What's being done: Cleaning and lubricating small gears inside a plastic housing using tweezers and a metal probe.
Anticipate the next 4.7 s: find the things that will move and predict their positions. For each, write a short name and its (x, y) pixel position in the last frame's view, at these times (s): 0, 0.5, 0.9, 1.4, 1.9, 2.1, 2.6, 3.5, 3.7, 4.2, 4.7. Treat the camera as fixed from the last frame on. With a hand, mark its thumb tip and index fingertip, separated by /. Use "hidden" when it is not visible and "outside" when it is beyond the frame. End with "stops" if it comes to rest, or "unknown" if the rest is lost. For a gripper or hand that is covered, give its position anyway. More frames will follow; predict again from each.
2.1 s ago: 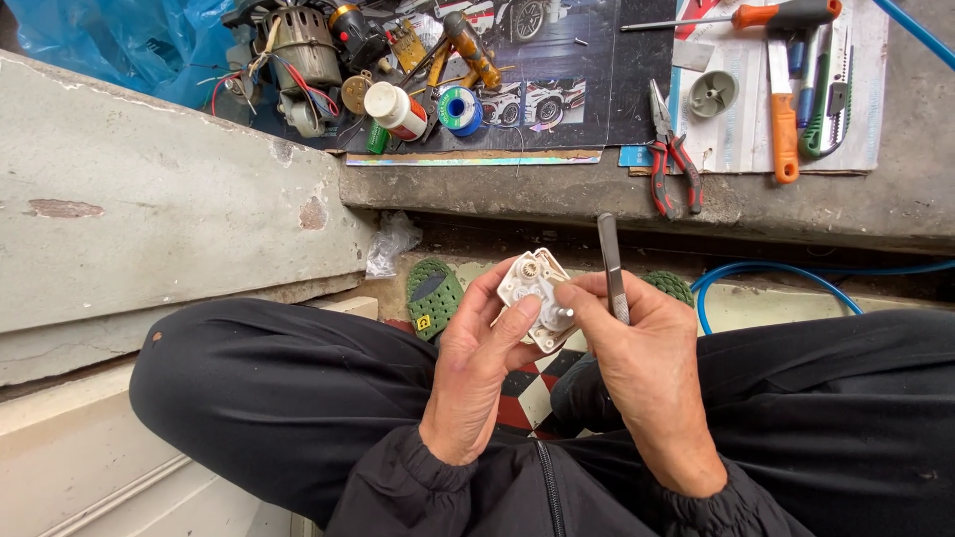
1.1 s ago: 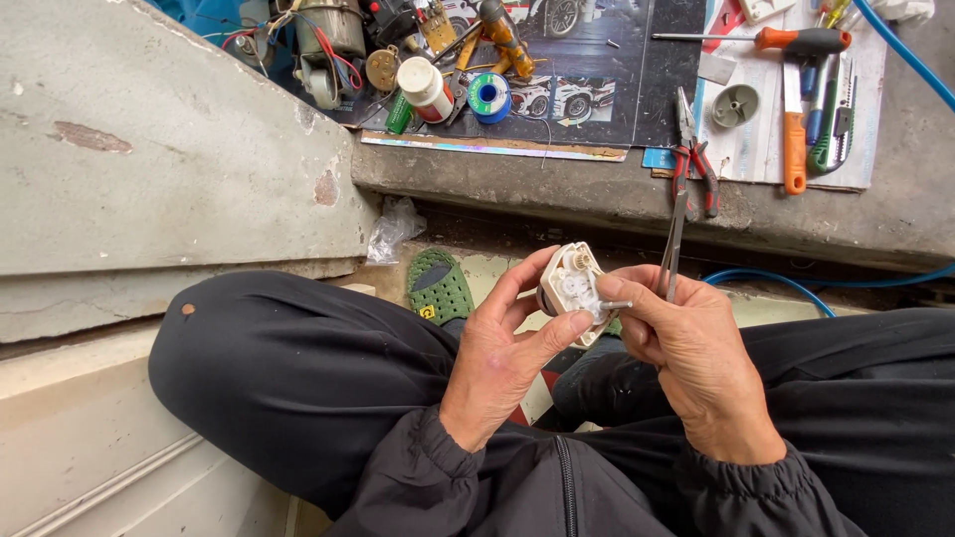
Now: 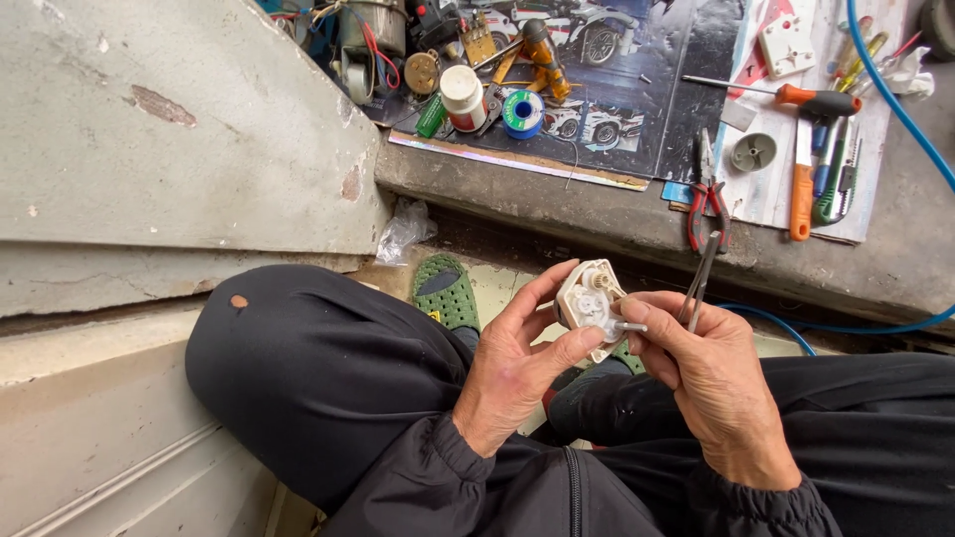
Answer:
white plastic gear housing: (592, 307) (617, 247) (633, 241) (631, 218) (631, 207) (638, 214) (641, 235) (640, 267) (649, 294) (634, 280) (609, 265)
long metal tweezers: (697, 289) (856, 219) (831, 178) (777, 191) (776, 173) (745, 184) (727, 194) (732, 243) (743, 283) (729, 288) (698, 284)
left hand: (590, 347)/(576, 270) (586, 276)/(596, 197) (596, 256)/(626, 195) (597, 225)/(622, 185) (597, 213)/(624, 183) (618, 226)/(625, 158) (628, 250)/(624, 177) (629, 293)/(631, 206) (642, 325)/(649, 235) (620, 301)/(627, 228) (605, 280)/(601, 219)
right hand: (638, 311)/(625, 305) (750, 249)/(719, 234) (738, 217)/(709, 193) (705, 221)/(675, 203) (706, 205)/(671, 196) (704, 201)/(657, 198) (670, 216)/(647, 217) (674, 265)/(653, 252) (677, 305)/(658, 283) (665, 304)/(656, 278) (635, 294)/(637, 271)

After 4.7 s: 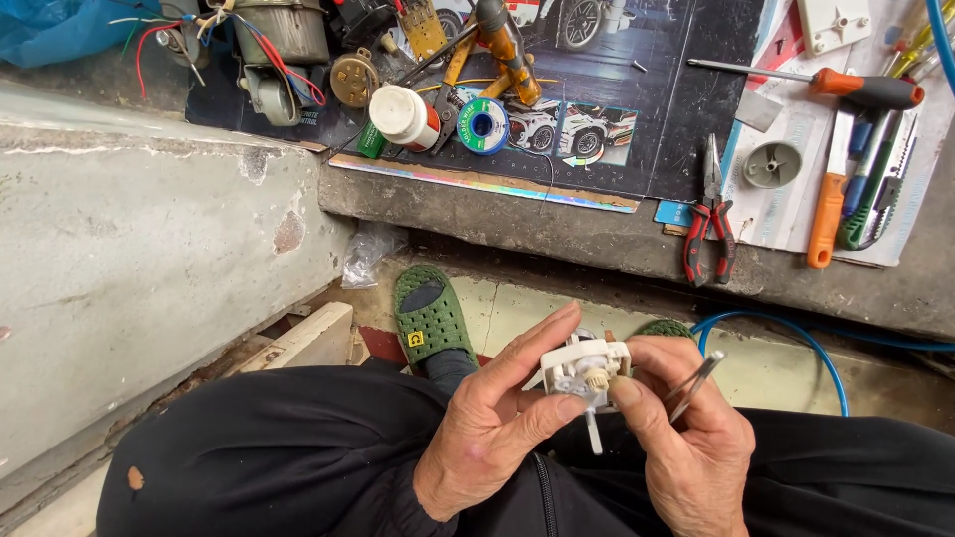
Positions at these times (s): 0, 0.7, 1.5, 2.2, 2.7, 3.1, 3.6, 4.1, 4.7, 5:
white plastic gear housing: (585, 368) (584, 372) (585, 365) (575, 357) (571, 354) (561, 341) (556, 348) (552, 355) (547, 363) (547, 367)
long metal tweezers: (691, 388) (678, 400) (678, 381) (667, 372) (668, 371) (657, 347) (650, 350) (639, 360) (621, 370) (615, 378)
left hand: (574, 414)/(574, 325) (572, 407)/(572, 338) (570, 396)/(566, 325) (567, 390)/(558, 315) (565, 388)/(554, 315) (557, 366)/(547, 295) (538, 354)/(558, 311) (540, 369)/(551, 323) (543, 386)/(534, 314) (545, 393)/(531, 315)
right hand: (615, 392)/(621, 357) (611, 389)/(610, 353) (613, 375)/(608, 338) (605, 366)/(602, 331) (601, 366)/(603, 333) (605, 348)/(602, 329) (608, 356)/(593, 333) (600, 370)/(588, 344) (578, 374)/(585, 358) (577, 381)/(587, 362)

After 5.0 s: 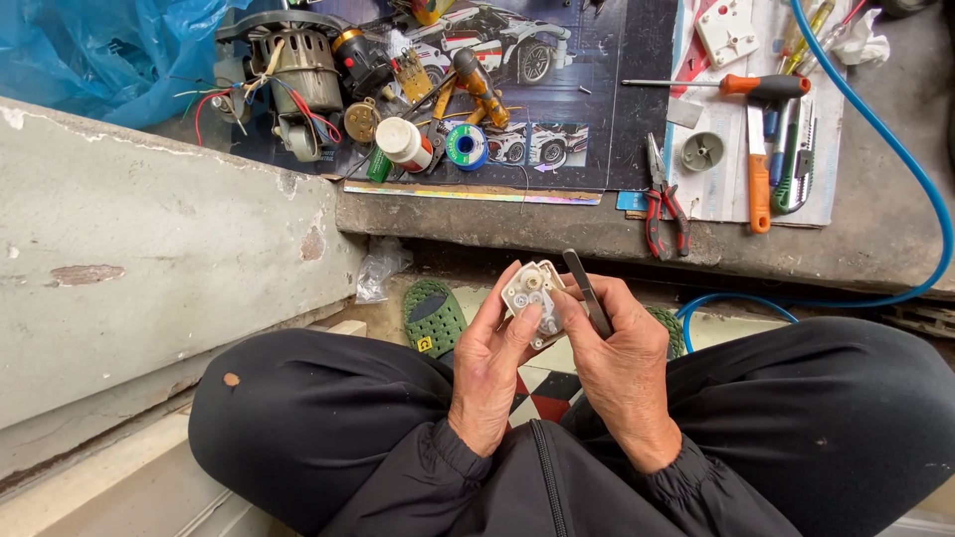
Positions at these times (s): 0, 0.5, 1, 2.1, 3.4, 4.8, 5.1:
long metal tweezers: (589, 297) (606, 291) (605, 283) (611, 297) (619, 293) (588, 288) (585, 281)
left hand: (534, 319)/(518, 267) (539, 320)/(523, 266) (535, 314)/(525, 264) (528, 300)/(523, 263) (543, 305)/(516, 271) (514, 286)/(522, 269) (514, 282)/(518, 265)

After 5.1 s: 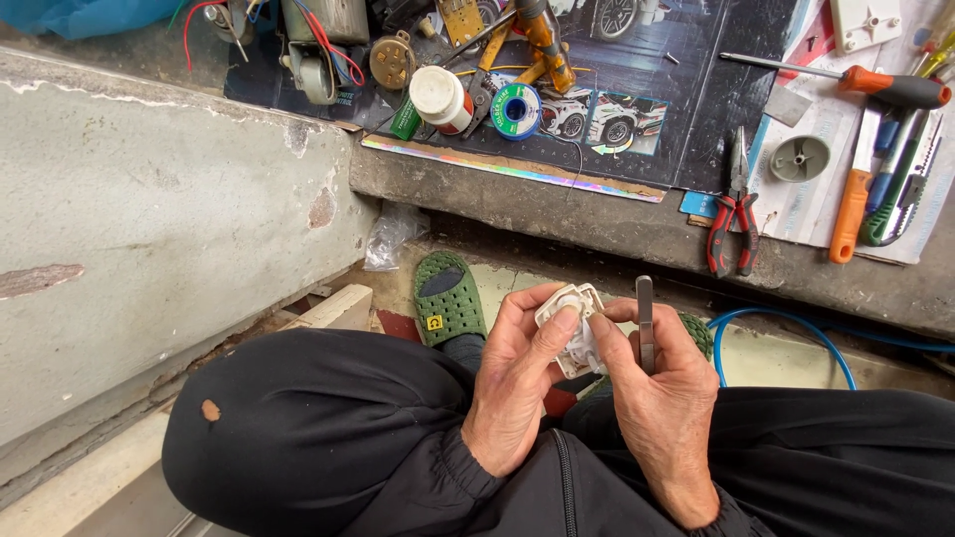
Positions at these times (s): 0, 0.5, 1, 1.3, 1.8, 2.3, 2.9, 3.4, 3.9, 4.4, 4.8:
white plastic gear housing: (573, 328) (552, 231) (577, 142) (620, 58) outside outside (609, 12) (615, 6) (604, 6) (610, 7) (609, 13)
long metal tweezers: (645, 328) (613, 221) (646, 69) outside outside outside outside outside outside outside outside
left hand: (565, 325)/(565, 293) (541, 236)/(540, 219) (549, 103)/(563, 92) outside outside outside outside outside outside outside outside
right hand: (599, 329)/(604, 315) (576, 233)/(587, 233) (605, 123)/(615, 114) (670, 5)/(668, 24) outside outside outside outside outside outside outside

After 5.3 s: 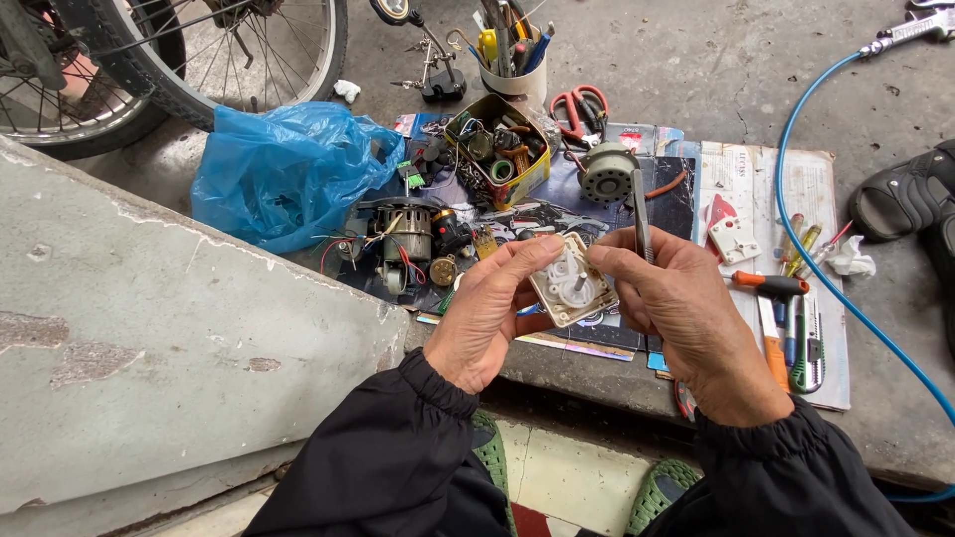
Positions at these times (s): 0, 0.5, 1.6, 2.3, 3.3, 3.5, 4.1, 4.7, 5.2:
white plastic gear housing: (571, 279) (571, 292) (561, 290) (551, 279) (583, 291) (592, 300) (606, 309) stops
long metal tweezers: (643, 231) (631, 241) (632, 241) (627, 245) (643, 246) (650, 251) (665, 261) (663, 257) (654, 248)
left hand: (559, 242)/(557, 245) (560, 256)/(561, 249) (544, 269)/(559, 250) (533, 274)/(547, 241) (535, 252)/(573, 250) (542, 265)/(579, 254) (552, 281)/(597, 288) (556, 286)/(604, 293) (554, 283)/(593, 282)
right hand: (597, 256)/(599, 247) (592, 266)/(591, 249) (588, 273)/(578, 268) (574, 276)/(570, 257) (608, 266)/(595, 256) (616, 271)/(601, 262) (630, 276)/(617, 261) (629, 277)/(620, 265) (620, 273)/(612, 265)

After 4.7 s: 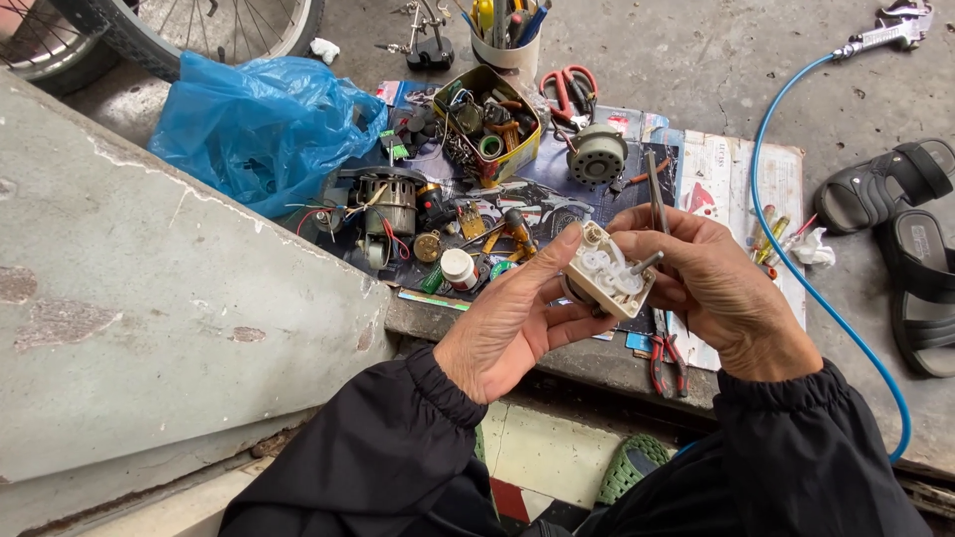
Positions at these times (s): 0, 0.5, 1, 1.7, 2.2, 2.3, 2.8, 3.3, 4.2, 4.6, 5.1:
white plastic gear housing: (609, 273) (603, 270) (590, 263) (562, 236) (548, 226) (547, 224) (546, 229) (554, 225) (579, 347) (579, 425) (568, 460)
long metal tweezers: (660, 224) (652, 215) (644, 211) (726, 207) (794, 212) (782, 206) (788, 215) (778, 217) (677, 350) (654, 438) (622, 476)
left hand: (565, 241)/(603, 256) (561, 240)/(593, 245) (544, 239)/(581, 244) (513, 214)/(552, 214) (500, 203)/(547, 200) (499, 202)/(548, 201) (499, 202)/(557, 208) (505, 203)/(549, 206) (529, 352)/(551, 317) (534, 443)/(556, 372) (528, 467)/(544, 414)
right hand: (627, 241)/(617, 232) (620, 237)/(610, 231) (608, 233)/(601, 229) (704, 201)/(667, 208) (797, 198)/(759, 201) (733, 215)/(744, 192) (707, 226)/(740, 205) (685, 227)/(721, 199) (617, 373)/(627, 316) (587, 453)/(600, 403) (563, 488)/(581, 445)

